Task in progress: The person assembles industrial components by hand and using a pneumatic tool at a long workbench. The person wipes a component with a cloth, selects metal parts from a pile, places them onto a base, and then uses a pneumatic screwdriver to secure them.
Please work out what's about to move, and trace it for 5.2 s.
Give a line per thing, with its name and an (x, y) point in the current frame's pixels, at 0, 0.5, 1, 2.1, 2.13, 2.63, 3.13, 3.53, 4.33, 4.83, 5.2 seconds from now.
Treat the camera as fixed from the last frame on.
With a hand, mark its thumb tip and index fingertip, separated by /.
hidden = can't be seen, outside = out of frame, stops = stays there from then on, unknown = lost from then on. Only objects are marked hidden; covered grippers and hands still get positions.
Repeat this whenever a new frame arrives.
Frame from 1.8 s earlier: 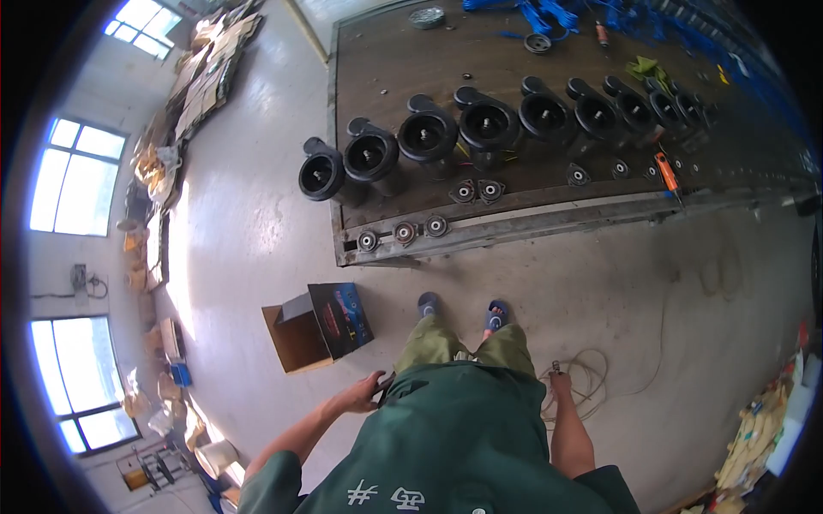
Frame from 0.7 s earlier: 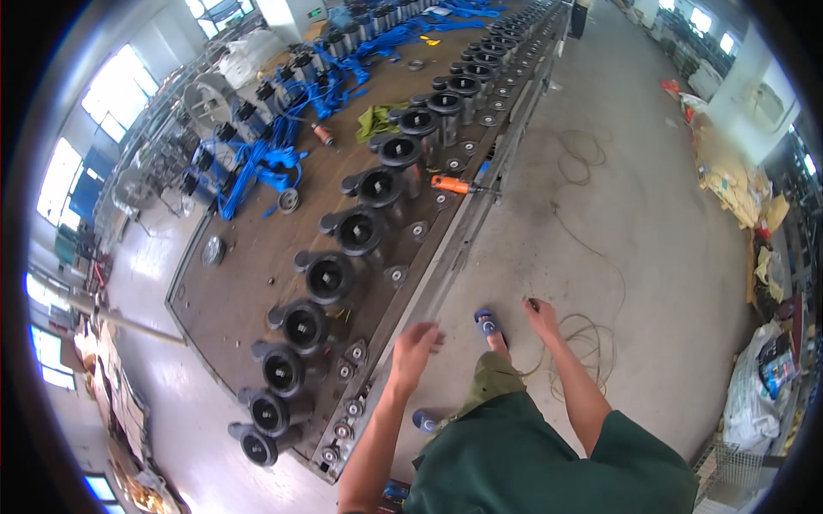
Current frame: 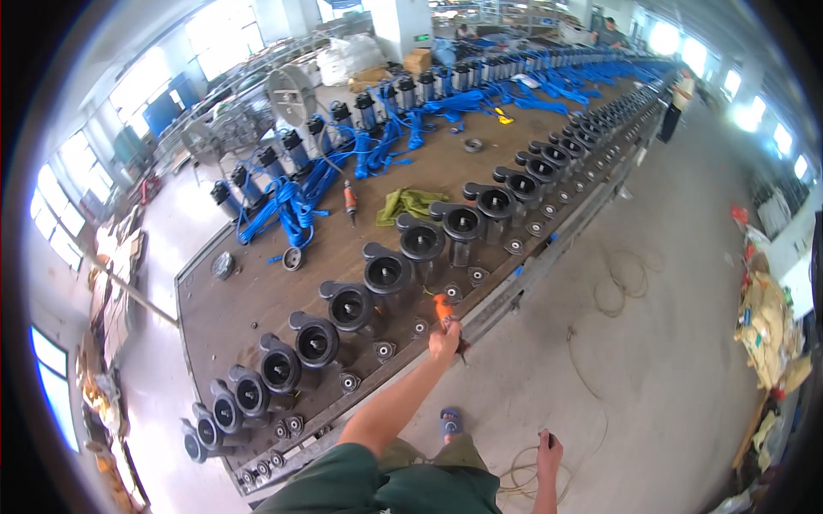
orange pneumatic screwdriver: (445, 316) (389, 409) (318, 478) (348, 421) (348, 421) (342, 412) stops
air hose with metal coupler: (550, 441) (454, 384) (338, 461) (373, 407) stops
green cloth: (409, 206) (409, 206) (409, 206) (409, 206) (409, 206) (385, 220) (188, 341) (197, 392) (178, 350) (163, 348) (143, 383)
left hand: (458, 324)/(454, 334) (381, 432)/(373, 417) (310, 493)/(298, 485) (345, 434)/(331, 417) (344, 434)/(329, 417) (331, 429)/(299, 422) (177, 349)/(185, 330) (188, 397)/(191, 384) (192, 363)/(195, 352) (143, 396)/(151, 384) (143, 407)/(151, 381)
right hand: (546, 432)/(542, 438) (444, 389)/(443, 376) (343, 471)/(342, 455) (394, 221)/(399, 205) (395, 216)/(398, 197) (375, 211)/(376, 206) (177, 324)/(170, 334) (199, 367)/(196, 362) (166, 358)/(171, 355) (160, 322)/(169, 327) (139, 380)/(145, 368)

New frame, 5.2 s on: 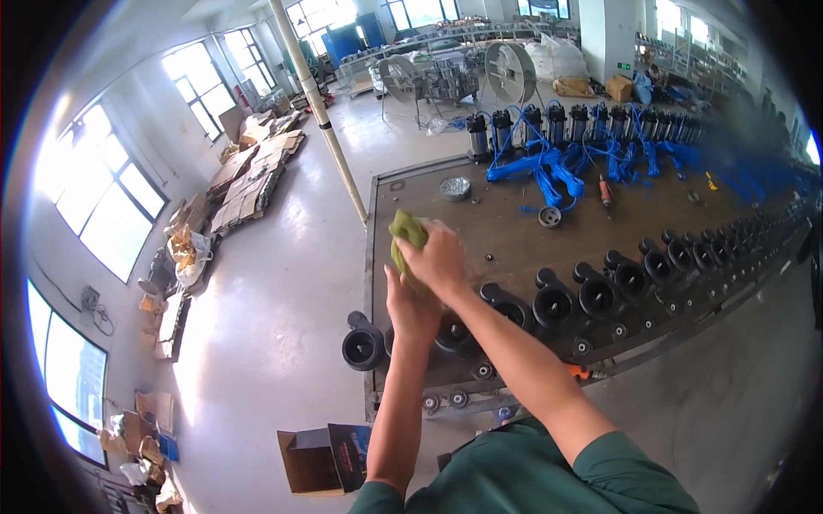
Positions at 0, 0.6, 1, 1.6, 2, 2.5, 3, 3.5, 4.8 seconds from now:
green cloth: (408, 242) (443, 224) (467, 233) (460, 217) (525, 244) (510, 247) stops
round dish of screws: (455, 188) (455, 188) (455, 188) (455, 188) (455, 188) (459, 188) (473, 197) (481, 200) (525, 391)
left hand: (384, 269)/(421, 246) (441, 215)/(437, 228) (461, 221)/(449, 234) (463, 212)/(460, 218) (476, 242)/(466, 228) (346, 451)/(347, 453) (391, 494)/(395, 496) (407, 419)/(402, 415) (471, 390)/(460, 387)
right hand: (400, 236)/(414, 228) (478, 219)/(433, 228) (512, 240)/(468, 242) (514, 254)/(502, 245) (521, 201)/(529, 205) (468, 194)/(464, 204) (480, 198)/(480, 204) (503, 204)/(504, 215) (539, 409)/(539, 420)

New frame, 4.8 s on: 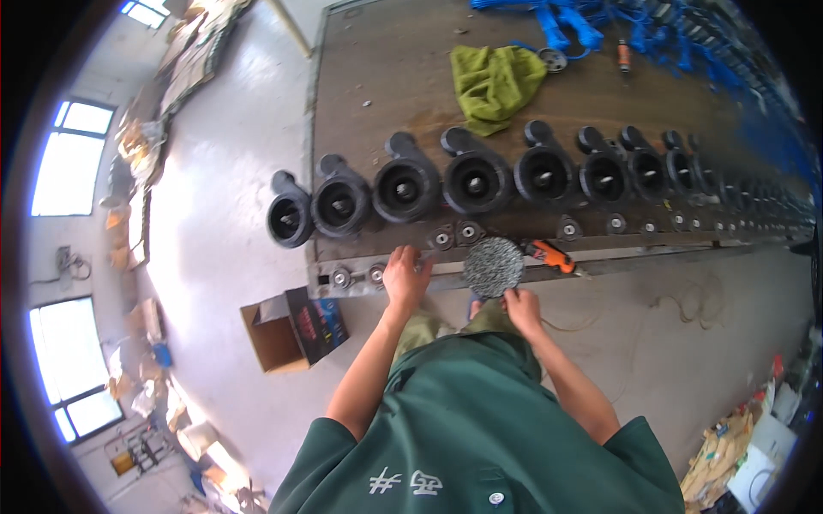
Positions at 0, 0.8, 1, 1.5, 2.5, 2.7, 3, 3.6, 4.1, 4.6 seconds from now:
gray triangular metal plate: (341, 278) (345, 278) (366, 279) (449, 267) (465, 280) (457, 262) (453, 258) (441, 257) (437, 267) (407, 278)
left hand: (428, 262)/(414, 258) (355, 282)/(330, 269) (361, 287)/(365, 265) (433, 253)/(460, 254) (441, 262)/(480, 255) (430, 251)/(465, 234) (428, 253)/(457, 229) (413, 253)/(449, 226) (417, 271)/(456, 238) (395, 279)/(435, 244)
right hand: (507, 290)/(506, 302) (493, 276)/(498, 261) (493, 278)/(495, 270) (511, 262)/(511, 267) (490, 257)/(496, 258) (499, 259)/(497, 255) (477, 271)/(478, 262) (508, 267)/(500, 250) (443, 282)/(450, 274) (405, 293)/(403, 281)

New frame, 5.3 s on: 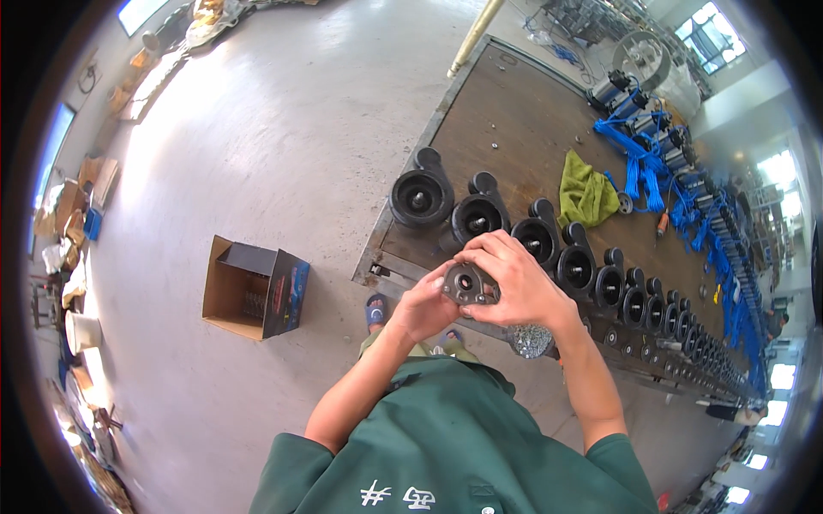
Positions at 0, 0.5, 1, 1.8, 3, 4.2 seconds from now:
gray triangular metal plate: (468, 284) (424, 193) stops
rusty triangular metal plate: (439, 294) (439, 294) (439, 294) hidden (549, 330) (553, 322)
left hand: (437, 280)/(472, 257) (384, 279)/(395, 283) (387, 284)/(392, 288) (443, 304)/(433, 281) (546, 313)/(552, 322) (547, 311)/(555, 304)
right hand: (474, 303)/(467, 261) (426, 210)/(433, 178) (425, 212)/(429, 184) (526, 311)/(534, 311) (559, 342)/(555, 339) (553, 339)/(551, 337)

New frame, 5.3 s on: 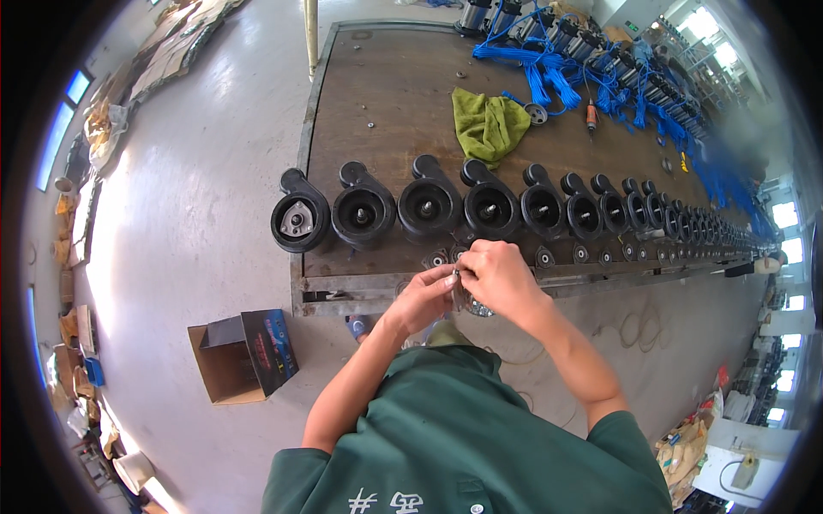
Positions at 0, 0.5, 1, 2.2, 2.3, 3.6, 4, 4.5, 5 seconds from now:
rusty triangular metal plate: (458, 283) (461, 284) (461, 277) (367, 208) stops
gray triangular metal plate: (408, 291) (408, 291) (408, 291) (408, 291) (408, 291) hidden (423, 273) (442, 266) (436, 269)
left hand: (450, 275)/(466, 267) (446, 265)/(460, 261) (432, 255)/(463, 258) (371, 293)/(371, 292) (375, 293)/(374, 291) (402, 289)/(387, 268) (419, 280)/(428, 259) (436, 276)/(444, 253) (430, 278)/(438, 260)
right hand: (466, 273)/(466, 267) (461, 264)/(461, 260) (460, 294)/(475, 251) (378, 222)/(368, 189) (377, 223)/(368, 190) (469, 293)/(468, 291) (470, 287)/(472, 289) (473, 285)/(474, 284) (467, 283)/(467, 284)

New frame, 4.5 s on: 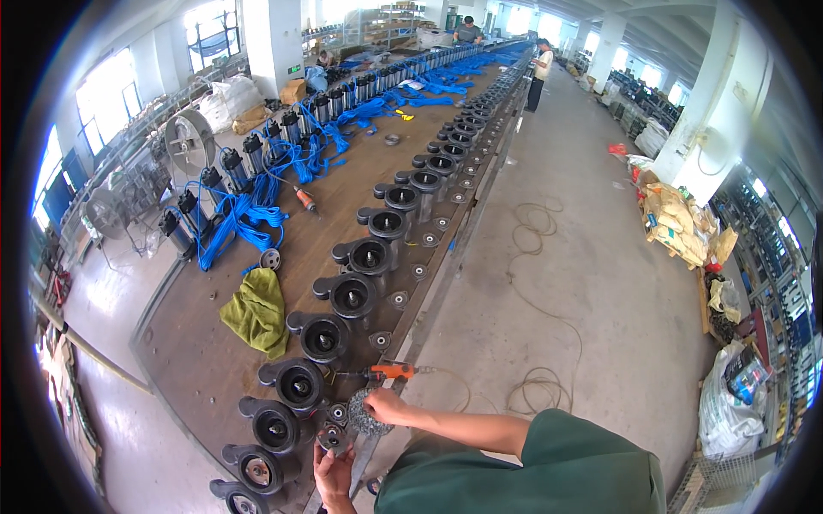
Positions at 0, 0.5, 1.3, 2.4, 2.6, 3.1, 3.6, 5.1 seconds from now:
right hand: (372, 412)/(372, 410) (369, 414)/(371, 413) (372, 414)/(372, 409) (370, 412)/(372, 410) (366, 412)/(368, 409) (364, 418)/(366, 416) (363, 406)/(365, 402) (343, 424)/(341, 421)

